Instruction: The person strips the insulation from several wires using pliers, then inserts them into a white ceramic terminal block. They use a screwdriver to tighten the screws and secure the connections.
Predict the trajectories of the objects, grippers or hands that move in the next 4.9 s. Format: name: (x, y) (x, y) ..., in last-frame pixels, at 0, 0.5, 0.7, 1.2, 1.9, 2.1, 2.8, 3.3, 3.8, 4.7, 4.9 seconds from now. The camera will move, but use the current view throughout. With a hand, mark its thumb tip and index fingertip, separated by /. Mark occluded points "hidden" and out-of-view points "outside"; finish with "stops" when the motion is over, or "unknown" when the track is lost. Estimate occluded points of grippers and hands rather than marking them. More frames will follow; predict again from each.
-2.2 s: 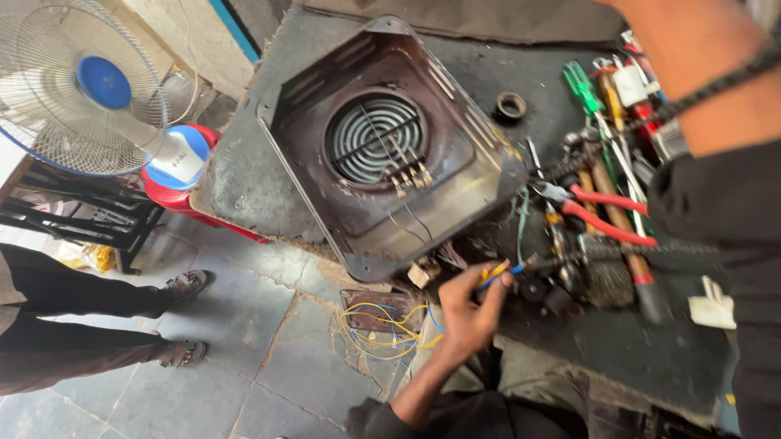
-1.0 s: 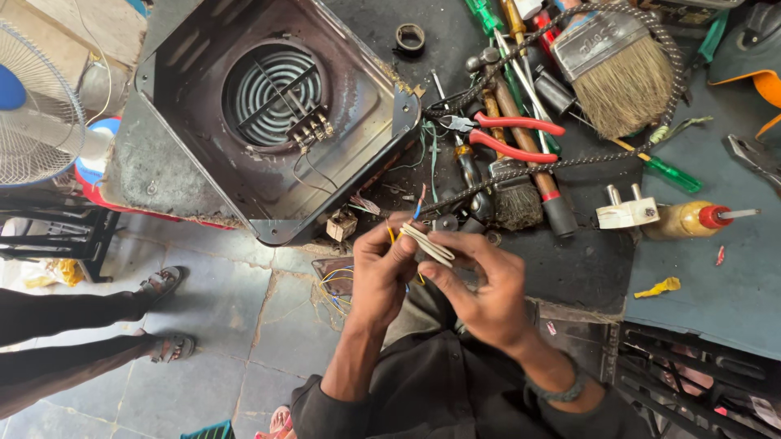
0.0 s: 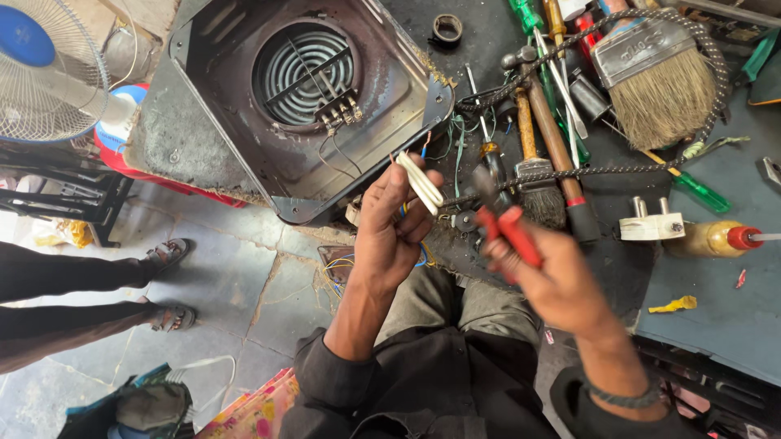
red-handled cutting pliers: (503, 222) (476, 238) (472, 241) (473, 243) (476, 247) (467, 245) (478, 249) (474, 256) (476, 254) (469, 256) (471, 259)
braided cord with blue and yellow wire ends: (415, 168) (422, 183) (423, 183) (421, 180) (450, 176) (426, 178) (436, 178) (434, 180) (433, 180) (428, 186) (428, 187)
white insulating sleeve: (420, 182) (435, 182) (439, 190) (447, 196) (468, 200) (452, 196) (460, 199) (458, 205) (462, 205) (458, 210) (461, 213)
left hand: (392, 170)/(418, 163) (406, 169)/(433, 165) (415, 172)/(435, 172) (424, 177)/(438, 183) (448, 177)/(467, 192) (430, 173)/(450, 183) (435, 177)/(451, 181) (438, 181)/(452, 184) (441, 180)/(452, 180) (446, 186)/(451, 184) (451, 190)/(453, 181)
right hand: (491, 246)/(483, 226) (463, 258)/(458, 217) (461, 263)/(454, 242) (461, 264)/(456, 261) (447, 258)/(449, 263) (456, 261)/(450, 263) (454, 266)/(455, 258) (454, 268)/(452, 260) (466, 271)/(450, 259) (449, 266)/(440, 276) (457, 270)/(446, 269)

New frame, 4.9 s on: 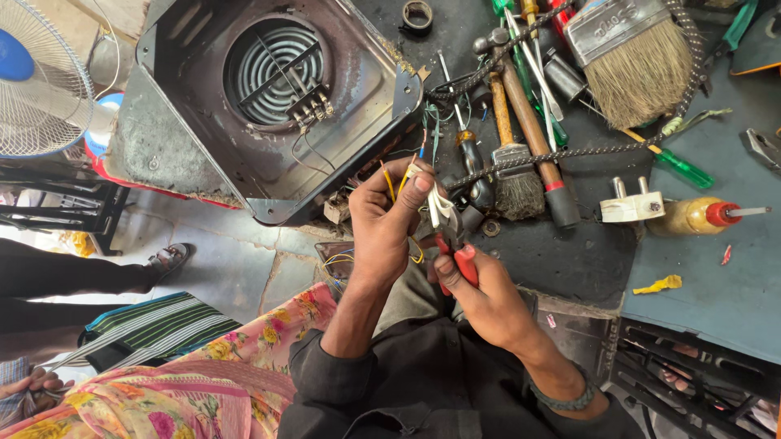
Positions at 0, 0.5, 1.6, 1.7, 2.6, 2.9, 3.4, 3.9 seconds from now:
red-handled cutting pliers: (454, 248) (454, 250) (446, 256) (446, 256) (450, 260) (445, 271) (459, 261) (525, 223)
braided cord with blue and yellow wire ends: (402, 178) (404, 183) (399, 178) (398, 178) (400, 186) (388, 173) (391, 175) (409, 197)
white insulating sleeve: (437, 202) (439, 205) (433, 205) (432, 205) (440, 204) (421, 187) (425, 189) (446, 206)
left hand: (424, 180)/(428, 170) (432, 184)/(432, 176) (420, 177)/(427, 176) (418, 177)/(425, 176) (424, 180)/(428, 177) (398, 167)/(409, 166) (398, 174)/(415, 168) (440, 200)/(440, 186)
right hand: (438, 260)/(430, 259) (427, 271)/(431, 281) (426, 276)/(420, 277) (428, 276)/(420, 275) (420, 277)/(427, 286) (413, 286)/(436, 299) (434, 274)/(429, 263) (477, 240)/(477, 221)

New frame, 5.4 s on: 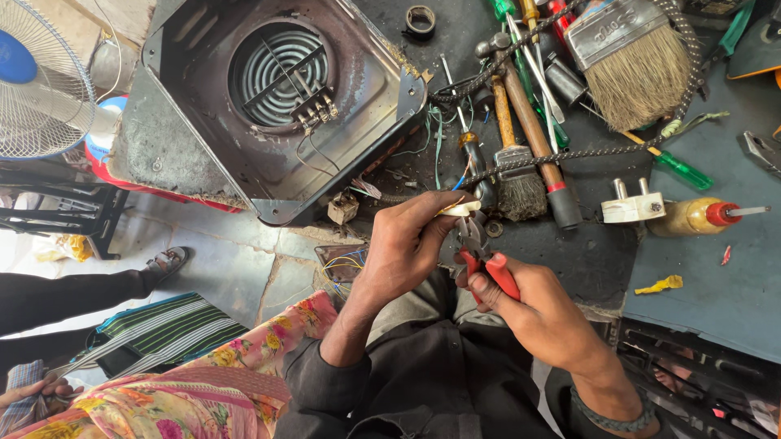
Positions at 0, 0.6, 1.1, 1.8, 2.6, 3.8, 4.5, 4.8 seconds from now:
braided cord with blue and yellow wire ends: (453, 195) (455, 188) (462, 190) (466, 193) (475, 198) (447, 213) stops
white insulating sleeve: (463, 209) (466, 208) (472, 218) (473, 220) (483, 226) (467, 235) stops
left hand: (453, 217)/(465, 195) (450, 218)/(466, 193) (453, 220)/(470, 198) (439, 225)/(473, 200) (442, 235)/(476, 207) (424, 239)/(464, 215) (433, 238)/(464, 210) (433, 239)/(466, 206)
right hand: (474, 280)/(468, 278) (479, 275)/(476, 288) (435, 298)/(462, 306) (480, 281)/(467, 282) (443, 291)/(462, 297) (463, 283)/(453, 292) (479, 284)/(464, 288) (481, 282)/(465, 286)

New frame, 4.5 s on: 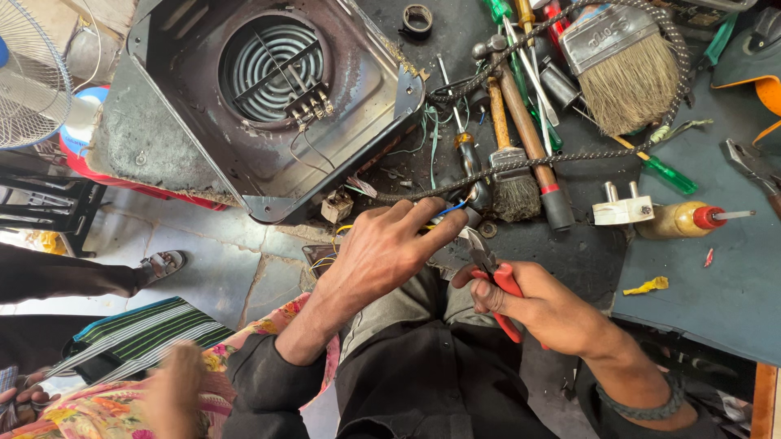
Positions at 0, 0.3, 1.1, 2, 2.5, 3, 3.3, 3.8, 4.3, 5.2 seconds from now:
red-handled cutting pliers: (488, 273) (491, 269) (537, 184) (517, 153) stops
braided cord with blue and yellow wire ends: (447, 212) (448, 211) (423, 189) (424, 195) (397, 206) (372, 205) (379, 212) (393, 195) (389, 195) (400, 196)
white insulating sleeve: (465, 233) (467, 234) (427, 191) (447, 190) (442, 202) (439, 172) (439, 146) (439, 160) (436, 174) (444, 180)
white insulating sleeve: hidden hidden hidden hidden hidden (443, 189) (441, 167) (442, 179) (431, 177) hidden
left hand: (430, 238)/(462, 211) (430, 239)/(465, 207) (428, 206)/(433, 186) (445, 208)/(446, 193) (419, 213)/(419, 201) (386, 200)/(388, 187) (388, 217)/(394, 187) (394, 202)/(400, 188) (390, 201)/(395, 187) (432, 194)/(429, 175)
right hand: (474, 285)/(459, 289) (476, 284)/(459, 286) (502, 201)/(516, 178) (452, 190)/(455, 179) (449, 201)/(450, 194) (450, 173)/(459, 166) (451, 153)/(459, 145) (446, 167)/(452, 140) (450, 165)/(463, 135) (464, 157)/(466, 147)

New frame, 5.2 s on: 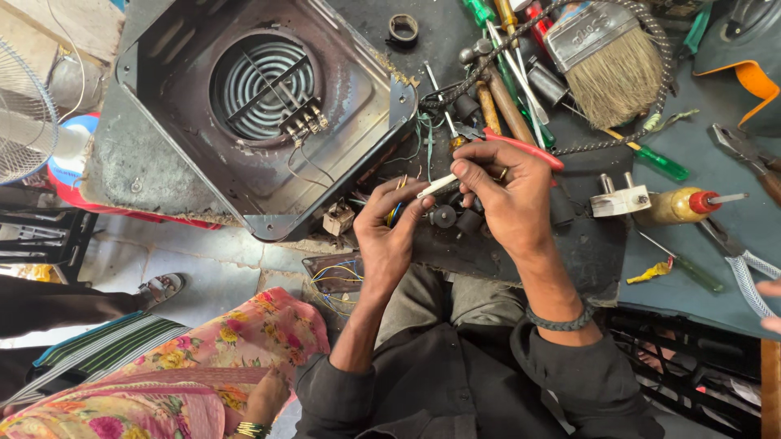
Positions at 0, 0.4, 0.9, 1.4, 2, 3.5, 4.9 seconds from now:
braided cord with blue and yellow wire ends: (397, 205) (389, 197) (386, 210) (389, 224) (394, 223) (428, 225) (410, 249)
white insulating sleeve: (439, 185) (458, 157) (440, 175) (451, 201) (420, 236) (399, 235) (384, 256)
left hand: (428, 200)/(423, 182) (419, 193)/(399, 161) (384, 221)/(369, 179) (387, 236)/(373, 188) (397, 234)/(394, 184) (425, 229)/(426, 214) (404, 253)/(406, 242)
right hand: (457, 162)/(458, 152) (483, 146)/(484, 132) (460, 165)/(456, 155) (474, 182)/(469, 176) (433, 228)/(434, 213) (459, 205)/(462, 229) (451, 243)/(451, 228)

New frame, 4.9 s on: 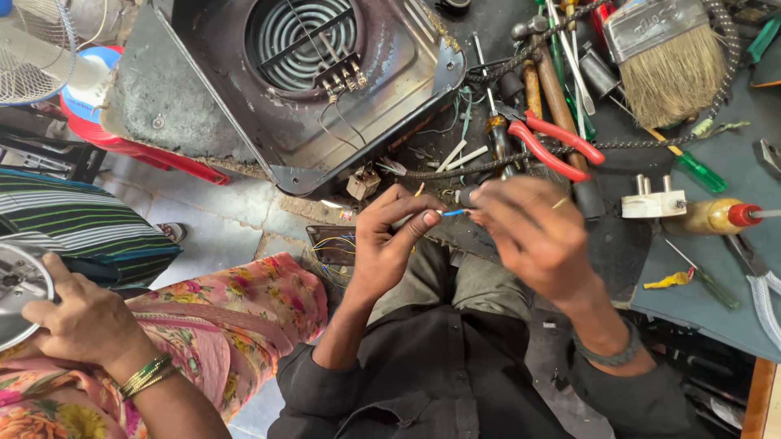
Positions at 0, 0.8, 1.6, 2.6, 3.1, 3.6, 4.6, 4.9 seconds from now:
braided cord with blue and yellow wire ends: (444, 212) (418, 192) (419, 174) (422, 188) (430, 181) (430, 183) (426, 184) (435, 185)
white insulating sleeve: (415, 217) (420, 194) (410, 183) (416, 177) (430, 170) (425, 182) (407, 190) (421, 185)
white insulating sleeve: (451, 156) (453, 160) (452, 165) (449, 198) (437, 204) (456, 206) (442, 200) (439, 205)
left hand: (436, 216)/(439, 206) (416, 205)/(422, 183) (410, 203)/(395, 133) (416, 200)/(411, 136) (416, 177)/(426, 136) (440, 197)/(426, 143) (426, 195)/(402, 141) (418, 207)/(399, 131)
right hand: (489, 211)/(493, 195) (460, 147)/(452, 140) (471, 158)/(457, 151) (454, 207)/(452, 193) (442, 221)/(436, 195) (468, 208)/(469, 197) (498, 140)/(497, 135) (471, 152)/(479, 143)

